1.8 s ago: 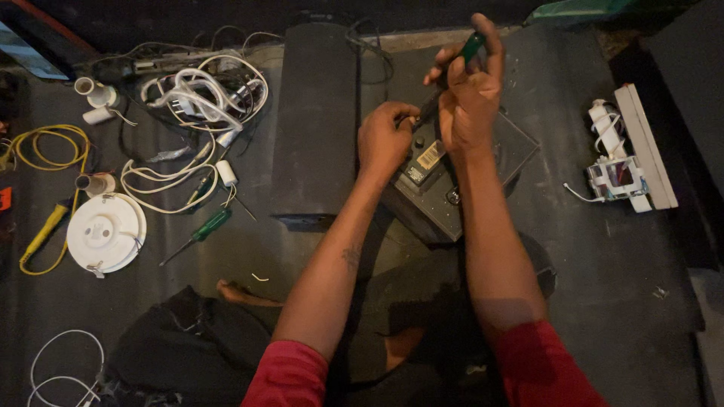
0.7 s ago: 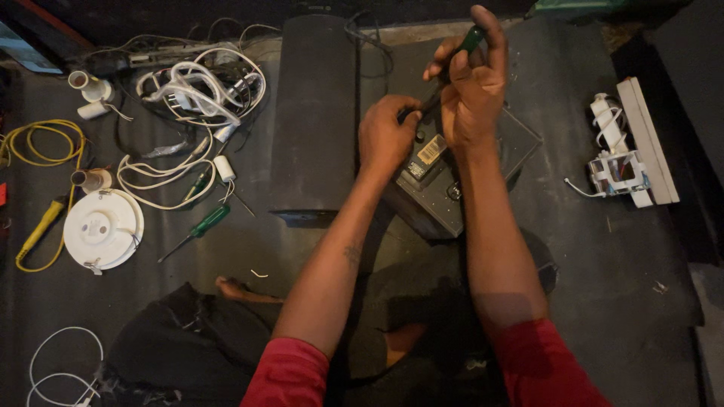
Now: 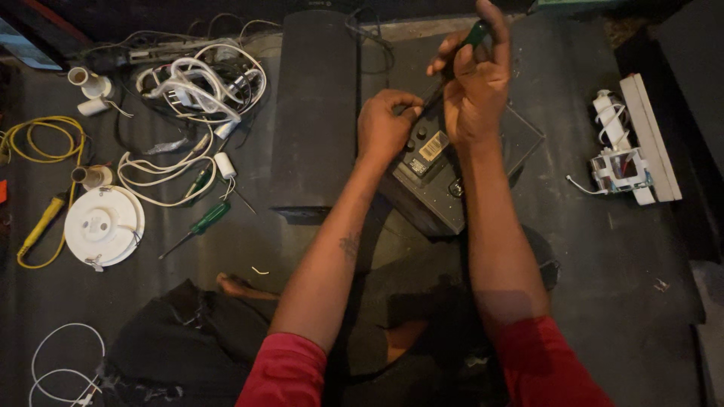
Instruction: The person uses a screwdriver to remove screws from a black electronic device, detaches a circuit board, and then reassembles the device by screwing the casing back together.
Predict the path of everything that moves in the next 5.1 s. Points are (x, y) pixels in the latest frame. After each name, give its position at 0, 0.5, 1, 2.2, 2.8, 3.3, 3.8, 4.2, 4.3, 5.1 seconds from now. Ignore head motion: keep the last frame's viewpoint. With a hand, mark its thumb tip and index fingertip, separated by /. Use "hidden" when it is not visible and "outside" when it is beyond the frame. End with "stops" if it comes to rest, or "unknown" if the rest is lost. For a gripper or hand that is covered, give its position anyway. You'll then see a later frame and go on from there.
left hand: (419, 110)/(417, 101) (421, 110)/(421, 101) (435, 130)/(429, 117) (425, 103)/(422, 100) (419, 108)/(423, 100) (423, 100)/(422, 96) (425, 103)/(422, 100) (411, 96)/(410, 92) (412, 88)/(411, 81) (422, 102)/(427, 92)
right hand: (464, 51)/(481, 13) (471, 51)/(490, 11) (478, 51)/(500, 14) (480, 52)/(498, 16) (472, 53)/(490, 15) (470, 55)/(487, 20) (469, 57)/(485, 20) (472, 52)/(489, 15) (470, 54)/(486, 19) (467, 56)/(483, 21)

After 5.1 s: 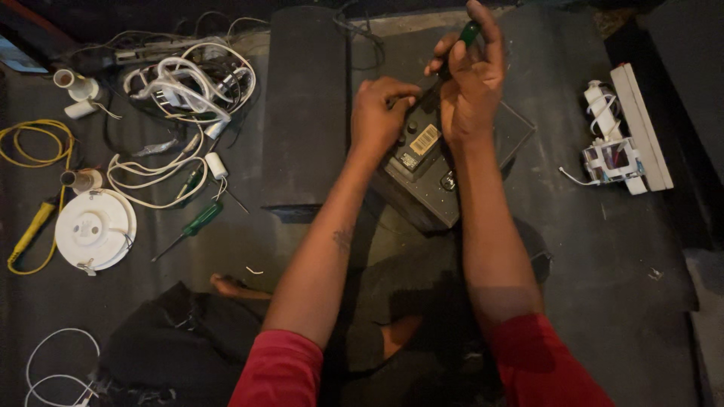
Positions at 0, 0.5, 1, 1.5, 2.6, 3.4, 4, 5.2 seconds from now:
left hand: (412, 98)/(417, 86) (410, 99)/(415, 91) (411, 103)/(413, 97) (405, 96)/(410, 86) (406, 85)/(402, 79) (411, 93)/(412, 81) (413, 95)/(414, 87) (408, 92)/(410, 87)
right hand: (455, 50)/(471, 13) (455, 51)/(470, 16) (456, 50)/(475, 11) (462, 53)/(477, 19) (473, 47)/(496, 8) (467, 45)/(485, 11) stops

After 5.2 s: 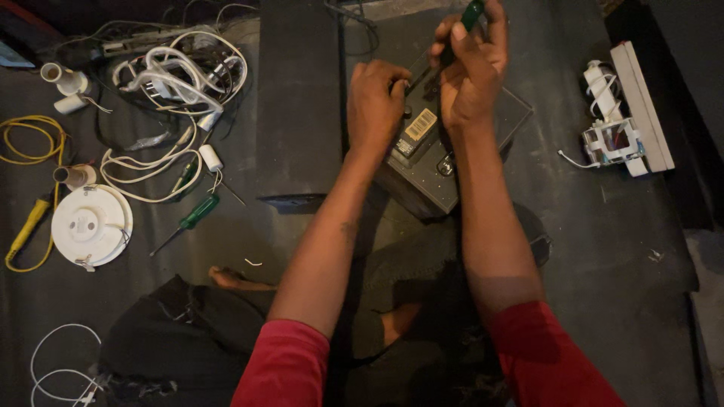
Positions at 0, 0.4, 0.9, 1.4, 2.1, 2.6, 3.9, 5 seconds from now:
green-handled screwdriver: (445, 51) (445, 51) (444, 49) (446, 54) (434, 52) (429, 54) (420, 57) (422, 53)
right hand: (460, 30)/outside (460, 32)/outside (460, 30)/outside (480, 20)/(481, 1) (453, 28)/outside (446, 32)/outside (393, 43)/(408, 9) (403, 49)/outside

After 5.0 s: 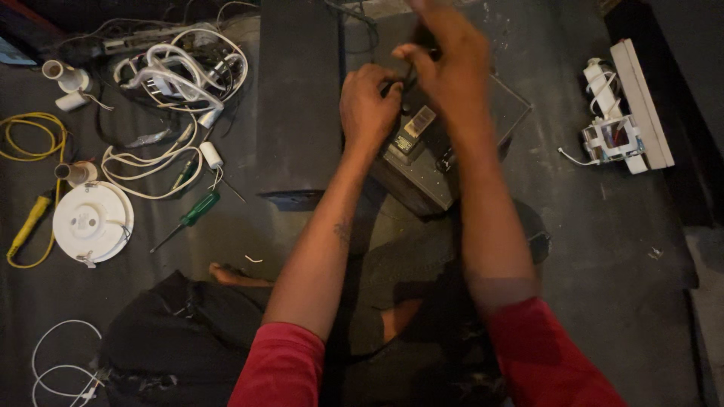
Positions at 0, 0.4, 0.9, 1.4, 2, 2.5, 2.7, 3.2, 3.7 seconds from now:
green-handled screwdriver: (420, 53) (415, 57) (414, 62) (417, 61) (410, 54) (402, 56) (399, 55) (416, 44) (421, 39)
left hand: (399, 85)/(395, 76) (395, 86)/(395, 76) (386, 90)/(394, 77) (389, 89)/(395, 76) (385, 86)/(390, 74) (379, 84)/(381, 77) (378, 86)/(385, 77) (373, 81)/(379, 74) (352, 84)/(363, 60)
right hand: (401, 50)/outside (404, 58)/(400, 6) (398, 44)/outside (403, 49)/outside (392, 51)/outside (414, 54)/outside (399, 46)/outside (403, 30)/outside (408, 18)/outside

